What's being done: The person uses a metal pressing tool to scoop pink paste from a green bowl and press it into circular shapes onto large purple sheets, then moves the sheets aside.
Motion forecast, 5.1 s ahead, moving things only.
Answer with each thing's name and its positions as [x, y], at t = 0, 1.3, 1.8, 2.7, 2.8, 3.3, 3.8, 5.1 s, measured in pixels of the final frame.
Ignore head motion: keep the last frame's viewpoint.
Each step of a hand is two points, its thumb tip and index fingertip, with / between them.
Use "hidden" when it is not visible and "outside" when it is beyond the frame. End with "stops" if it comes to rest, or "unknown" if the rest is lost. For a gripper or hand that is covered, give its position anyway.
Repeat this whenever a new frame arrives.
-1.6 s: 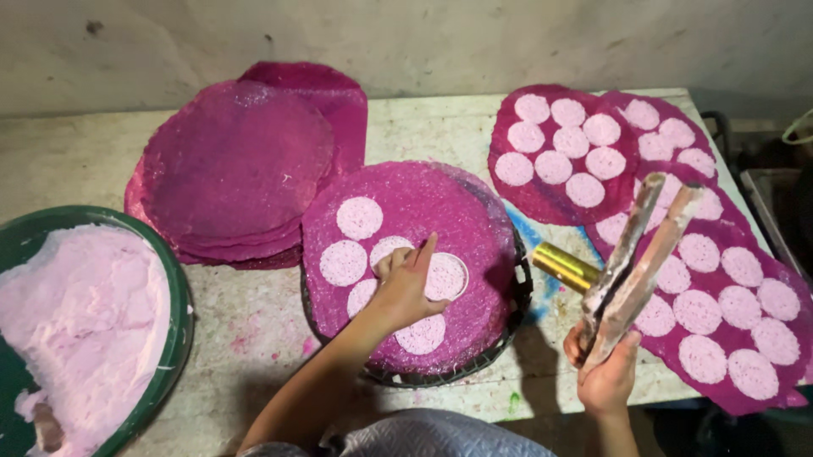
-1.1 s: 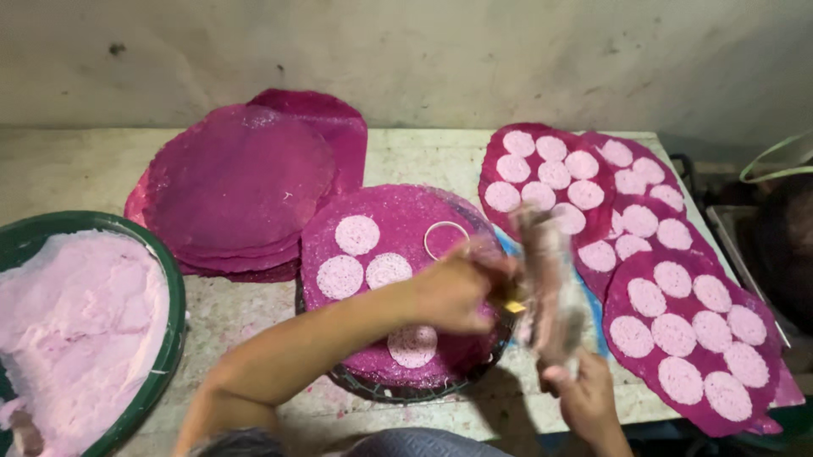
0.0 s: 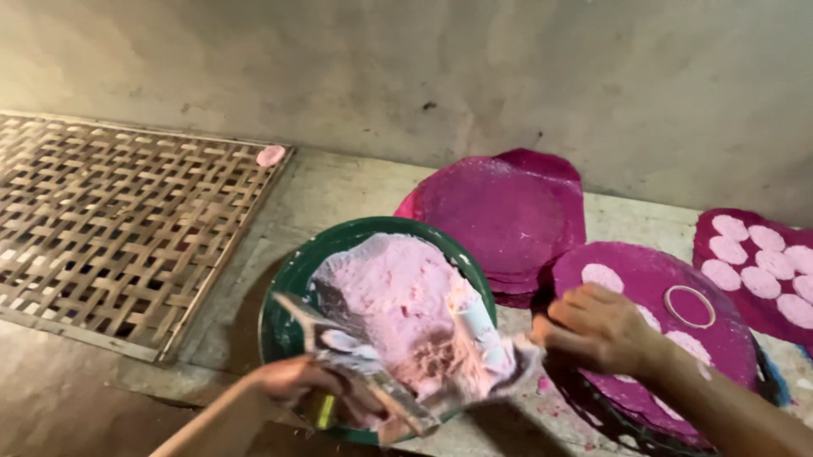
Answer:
metal dough press with brass barrel: [362, 371] [372, 337] [310, 311] [288, 301] [289, 303] [290, 277] [373, 303] [351, 314]
wooden-handled spatula: [408, 383] [408, 383] [408, 383] [408, 360] [409, 357] [409, 345] [407, 293] [380, 311]
left hand: [345, 387]/[376, 382] [374, 372]/[387, 351] [334, 326]/[331, 304] [315, 304]/[297, 280] [315, 303]/[297, 278] [309, 272]/[296, 259] [382, 318]/[378, 279] [368, 330]/[372, 312]
right hand: [535, 340]/[539, 327] [478, 339]/[423, 323] [434, 347]/[419, 320] [383, 322]/[376, 292] [380, 336]/[374, 306] [437, 355]/[422, 349] [449, 301]/[436, 293] [471, 318]/[433, 300]

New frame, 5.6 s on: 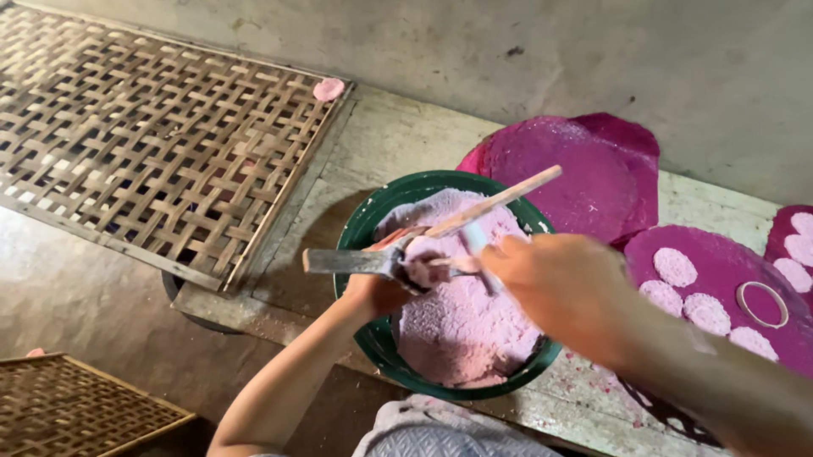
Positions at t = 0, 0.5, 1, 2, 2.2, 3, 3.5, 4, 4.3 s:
metal dough press with brass barrel: [409, 261] [384, 247] [404, 246] [656, 369] [772, 434] outside outside outside outside
thin white ring mold: [762, 305] [762, 305] [762, 305] [762, 305] [762, 305] [762, 305] [712, 290] [683, 351] [688, 361]
wooden-handled spatula: [455, 264] [467, 246] [474, 270] [444, 347] stops
purple sheet with pink paste rounds: [718, 305] [718, 305] [718, 305] [718, 305] [718, 305] [660, 348] [680, 352] [741, 363] [734, 351]
round black plastic tray: [718, 343] [718, 343] [718, 343] [718, 343] [718, 343] [654, 366] [677, 346] [707, 344] [701, 333]
left hand: [426, 277]/[426, 261] [409, 255]/[389, 215] [424, 255]/[415, 209] [633, 388]/[626, 360] [752, 433]/[757, 417] [679, 257]/[668, 258] [628, 299]/[608, 280] [675, 400]/[655, 315] [692, 393]/[665, 313]
right hand: [519, 282]/[498, 270] [505, 276]/[490, 252] [485, 289]/[481, 270] outside outside outside outside outside outside

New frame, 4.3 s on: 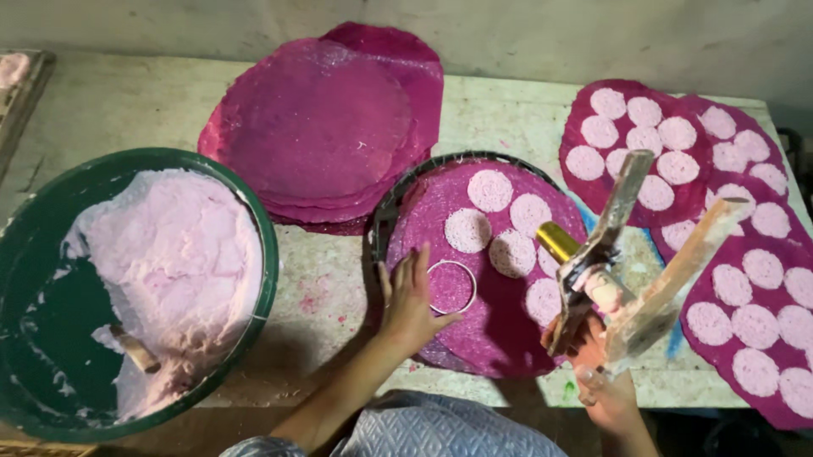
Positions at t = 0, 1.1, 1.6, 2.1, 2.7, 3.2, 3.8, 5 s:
metal dough press with brass barrel: [603, 287] [486, 250] [450, 239] [452, 224] [456, 229] [459, 231] [616, 265] [509, 271]
thin white ring mold: [448, 287] [440, 267] [440, 267] [440, 267] [440, 267] [440, 267] [461, 266] [495, 292]
left hand: [458, 317]/[421, 243] [385, 202]/[399, 179] [340, 188]/[361, 183] [356, 171]/[377, 171] [354, 172]/[379, 173] [351, 161]/[393, 152] [469, 301]/[445, 232] [406, 192]/[435, 212]
right hand: [578, 370]/[567, 315] [549, 261]/[533, 299] [490, 248]/[507, 301] [494, 241]/[509, 275] [496, 240]/[507, 279] [507, 262]/[499, 276] [667, 334]/[602, 290] [554, 284]/[570, 332]

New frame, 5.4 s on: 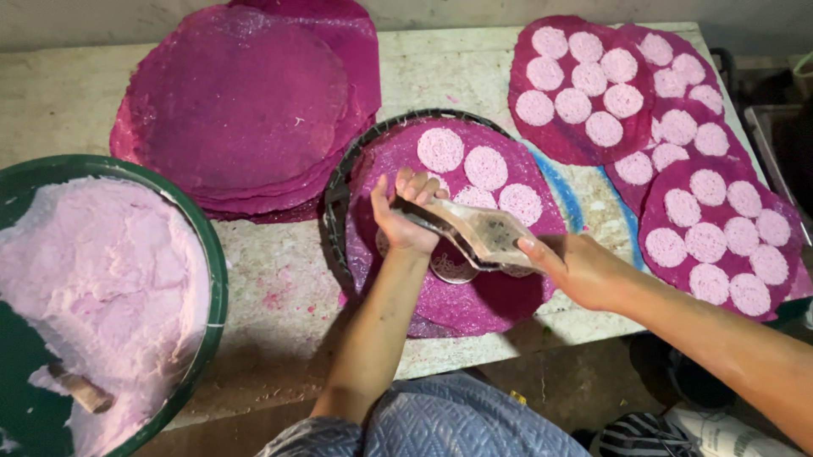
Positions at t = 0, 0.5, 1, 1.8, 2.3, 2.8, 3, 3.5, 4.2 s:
metal dough press with brass barrel: [480, 234] [457, 238] [470, 231] [587, 227] [656, 264] [627, 256] [498, 299] outside outside
thin white ring mold: [453, 260] [453, 260] [453, 260] [460, 255] [506, 296] [503, 309] [486, 317] [433, 342] [320, 395]
left hand: [380, 176]/[399, 191] [353, 171]/[375, 190] [370, 166]/[389, 183] [471, 286]/[438, 219] [511, 330]/[484, 254] [506, 348]/[488, 265] [475, 360]/[464, 275] outside outside/[17, 410]
right hand: [523, 240]/[531, 262] [498, 248]/[507, 280] [515, 238]/[522, 261] [632, 290]/[573, 278] [683, 323]/[615, 305] [640, 312]/[598, 307] [540, 364]/[532, 327] outside [71, 262]/outside

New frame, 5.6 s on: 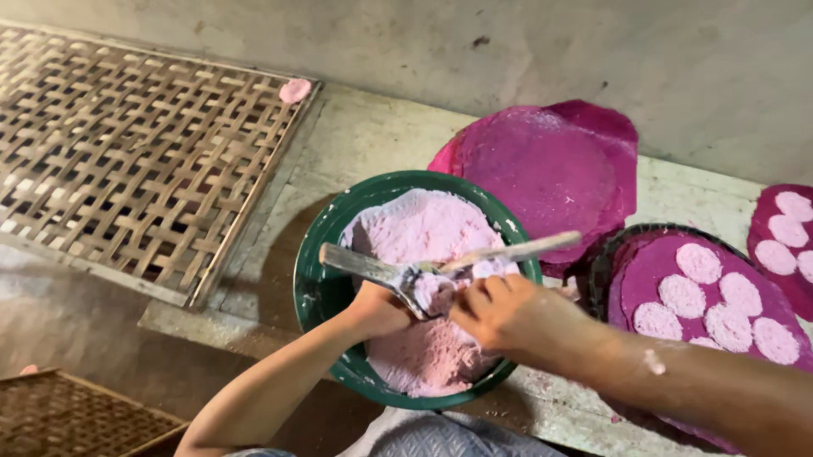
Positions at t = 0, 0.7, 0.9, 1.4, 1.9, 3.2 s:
metal dough press with brass barrel: [426, 282] [400, 218] [401, 210] [416, 271] [417, 276] [690, 400]
wooden-handled spatula: hidden [481, 248] [455, 269] [525, 295] hidden hidden
left hand: [429, 305]/[436, 271] [416, 233]/[394, 170] [412, 226]/[407, 184] [433, 289]/[430, 250] [431, 288]/[431, 245] [657, 432]/[679, 387]
right hand: [492, 320]/[466, 297] [490, 282]/[490, 265] [475, 294]/[468, 270] [465, 304]/[435, 275] [472, 312]/[466, 298] outside

